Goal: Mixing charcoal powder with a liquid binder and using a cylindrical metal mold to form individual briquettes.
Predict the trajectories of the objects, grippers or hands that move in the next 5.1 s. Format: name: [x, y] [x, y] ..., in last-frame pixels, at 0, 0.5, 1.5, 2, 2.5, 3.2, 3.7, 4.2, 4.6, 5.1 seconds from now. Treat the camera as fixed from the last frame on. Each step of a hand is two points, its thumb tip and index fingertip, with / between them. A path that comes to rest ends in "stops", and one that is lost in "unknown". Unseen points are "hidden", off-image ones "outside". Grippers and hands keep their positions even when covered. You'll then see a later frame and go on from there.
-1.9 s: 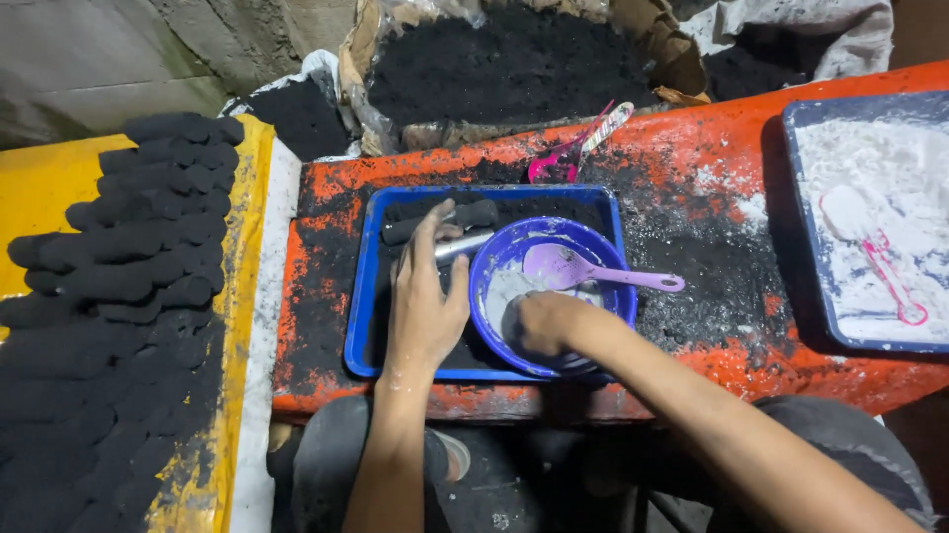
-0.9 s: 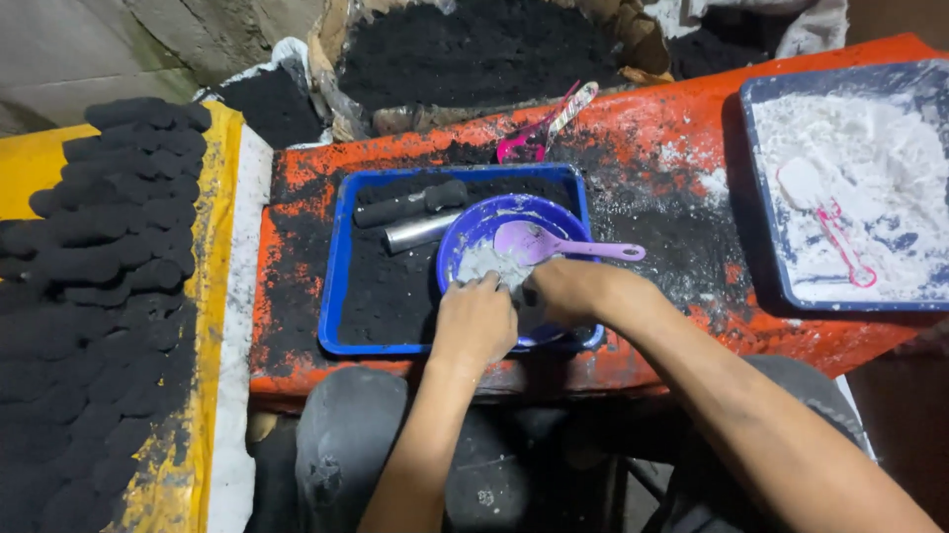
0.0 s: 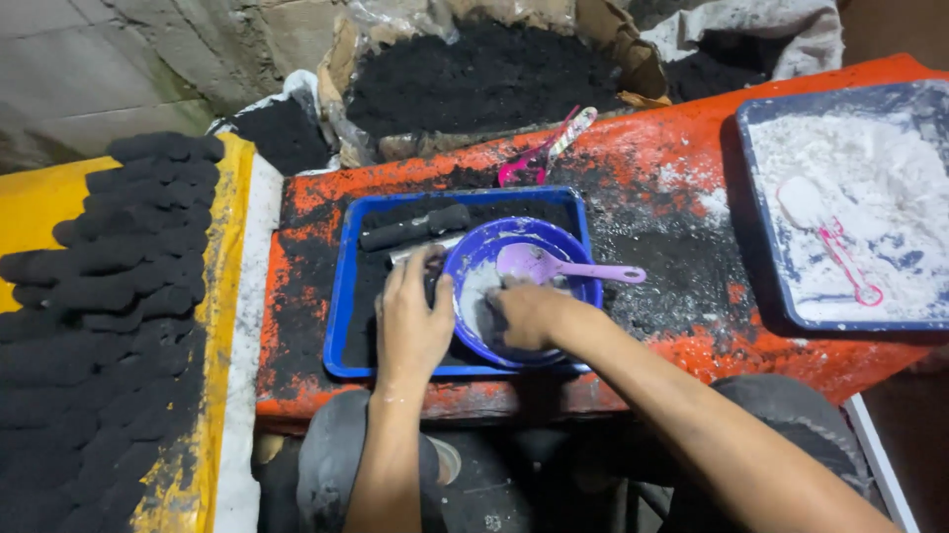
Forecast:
lilac plastic rice paddle: [568, 268] [566, 267] [600, 267] [563, 269] [556, 299] [574, 265] [541, 268] [573, 266] [607, 281] [616, 272]
left hand: [447, 280]/[438, 247] [525, 319]/[513, 310] [462, 287]/[440, 269] [453, 282]/[440, 262] [450, 278]/[435, 261] [473, 294]/[433, 266] [448, 268]/[440, 262] [460, 255]/[453, 250] [455, 254]/[447, 250] [447, 268]/[447, 275]
right hand: [497, 333]/[506, 312] [566, 255]/[561, 225] [573, 275]/[573, 239] [535, 277]/[541, 271] [533, 301]/[538, 311] [538, 261]/[529, 235] [503, 275]/[502, 273] [540, 267]/[536, 271] [563, 275]/[557, 265] [563, 306]/[568, 305]

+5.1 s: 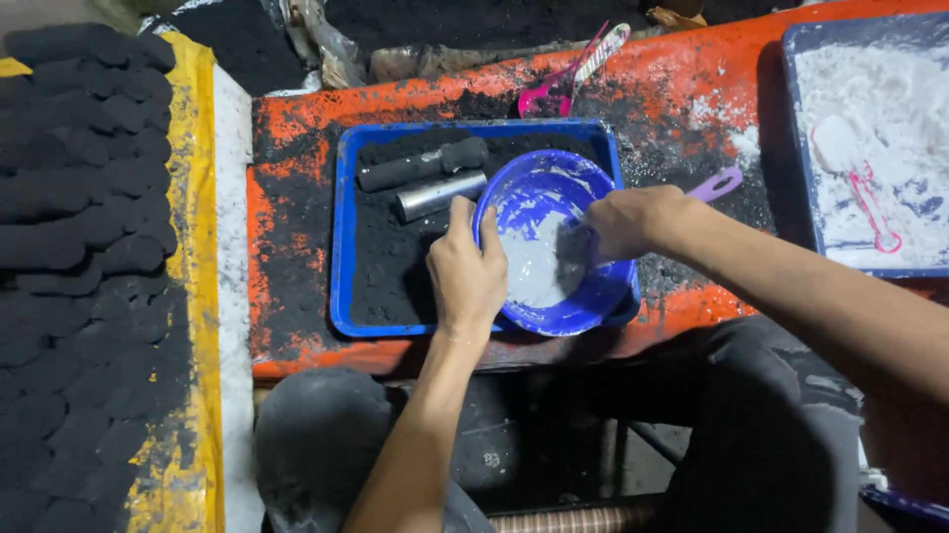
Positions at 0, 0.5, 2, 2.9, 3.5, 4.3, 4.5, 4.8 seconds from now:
lilac plastic rice paddle: [652, 216] [608, 272] [650, 214] [640, 238] [630, 217] [635, 200] [630, 211] [635, 234]
left hand: [483, 212]/[479, 220] [486, 205]/[480, 210] [477, 217]/[472, 218] [483, 222]/[458, 207] stops
right hand: [604, 254]/[603, 253] [576, 294]/[572, 294] [587, 215]/[567, 197] [599, 239]/[592, 234] [589, 213]/[588, 202] [599, 217]/[595, 209] [579, 232]/[579, 219] [581, 247]/[589, 231]

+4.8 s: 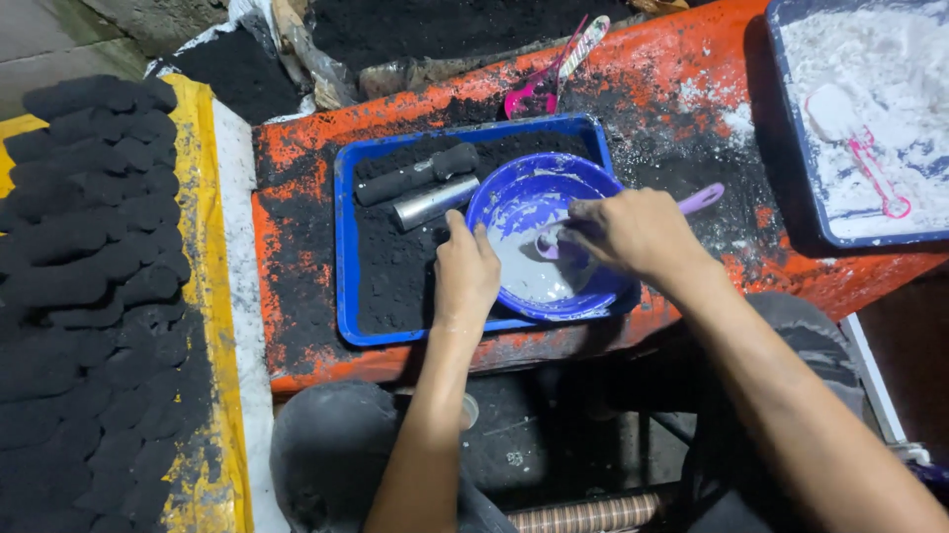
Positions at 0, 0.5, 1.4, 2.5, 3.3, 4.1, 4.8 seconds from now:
lilac plastic rice paddle: [629, 224] [630, 229] [608, 236] [601, 241] [587, 259] [646, 196] [645, 189]
left hand: [483, 230]/[459, 216] [486, 229]/[461, 217] [485, 228]/[461, 214] [481, 226]/[460, 215] [483, 227]/[463, 216] [530, 287]/[529, 225] [534, 282]/[523, 228]
right hand: [576, 242]/[583, 225] [579, 243]/[594, 227] [576, 266]/[573, 218] [565, 258]/[568, 224] [558, 270]/[554, 251] [615, 190]/[613, 158] [625, 188]/[614, 152]

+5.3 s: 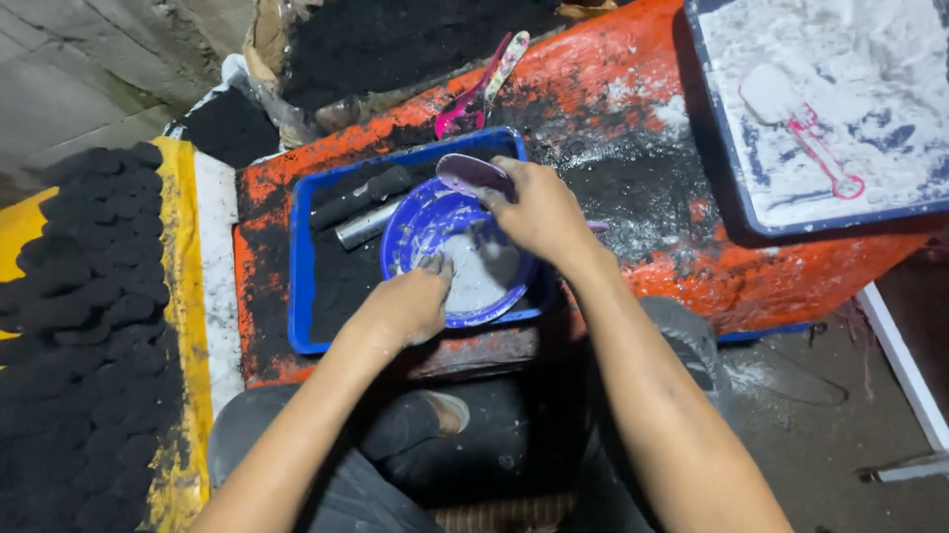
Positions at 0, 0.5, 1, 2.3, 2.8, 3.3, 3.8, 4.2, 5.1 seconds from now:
lilac plastic rice paddle: [519, 197] [544, 197] [537, 193] [526, 202] [510, 196] [517, 200] [523, 197] stops
left hand: [447, 298]/[444, 292] [446, 266]/[446, 255] [444, 286]/[436, 267] [438, 268]/[447, 254] [434, 257]/[449, 248] [456, 275]/[449, 215] [467, 281]/[452, 212] [445, 252]/[448, 237] [469, 287]/[459, 234]
right hand: [484, 196]/[479, 171] [504, 195]/[507, 163] [501, 193]/[498, 165] [491, 207]/[490, 188] [480, 205]/[476, 185] [478, 205]/[473, 191] [486, 197]/[485, 183] [483, 201]/[480, 187] [490, 195]/[485, 190]

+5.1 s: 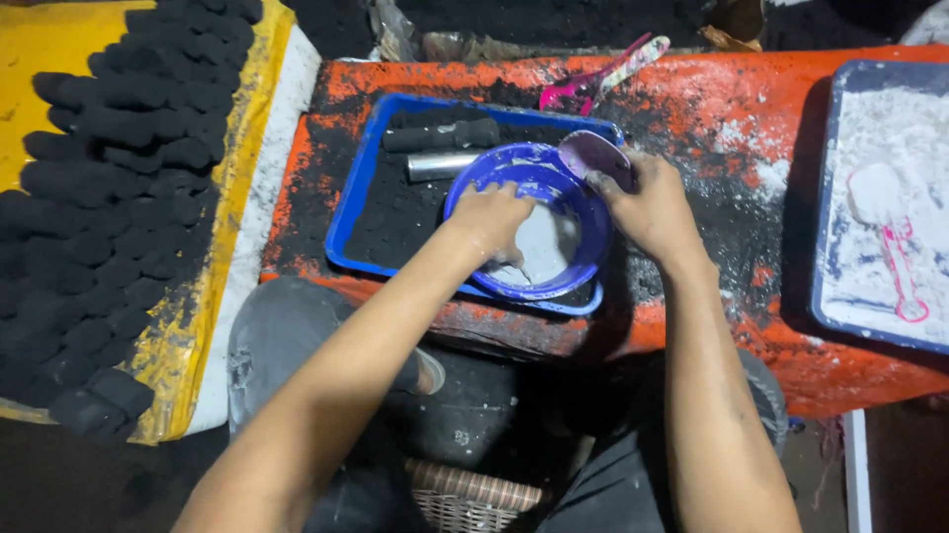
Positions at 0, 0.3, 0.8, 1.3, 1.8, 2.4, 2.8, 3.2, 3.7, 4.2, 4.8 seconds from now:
lilac plastic rice paddle: [633, 198] [630, 201] [627, 201] [629, 197] [633, 198] [614, 194] [581, 193] [565, 204] [558, 208] [558, 196] [557, 164]
left hand: [520, 263]/[529, 208] [521, 261]/[525, 211] [520, 263]/[532, 198] [514, 252]/[529, 205] [523, 263]/[529, 231] [500, 245]/[505, 225] [498, 203]/[491, 206] [475, 180]/[462, 139] [486, 190]/[475, 145] [462, 181]/[463, 167] [458, 178]/[458, 167]
right hand: [597, 182]/[591, 175] [594, 186]/[589, 174] [592, 188]/[589, 170] [594, 186]/[593, 165] [599, 183]/[597, 166] [583, 186]/[591, 161] [558, 191]/[566, 163] [538, 199]/[548, 166] [534, 206]/[553, 163] [526, 246]/[531, 225] [516, 251]/[523, 234]

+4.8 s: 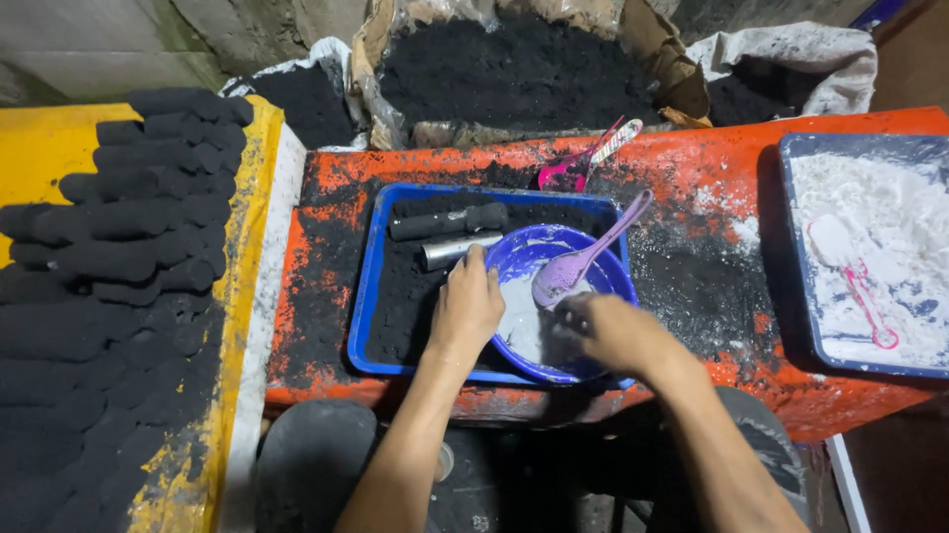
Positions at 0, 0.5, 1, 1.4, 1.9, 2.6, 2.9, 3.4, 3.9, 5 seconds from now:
lilac plastic rice paddle: [592, 253] [613, 259] [657, 288] [633, 336] [584, 382] [613, 342] [611, 287] [605, 253] [624, 288] [624, 295]
right hand: [567, 343]/[563, 321] [589, 268]/[566, 251] [598, 310]/[612, 308] [594, 349]/[602, 368] [542, 356]/[551, 366] [579, 309]/[597, 333] [586, 277]/[589, 255] [592, 271]/[583, 244] [600, 286]/[608, 265] [594, 283]/[605, 281]

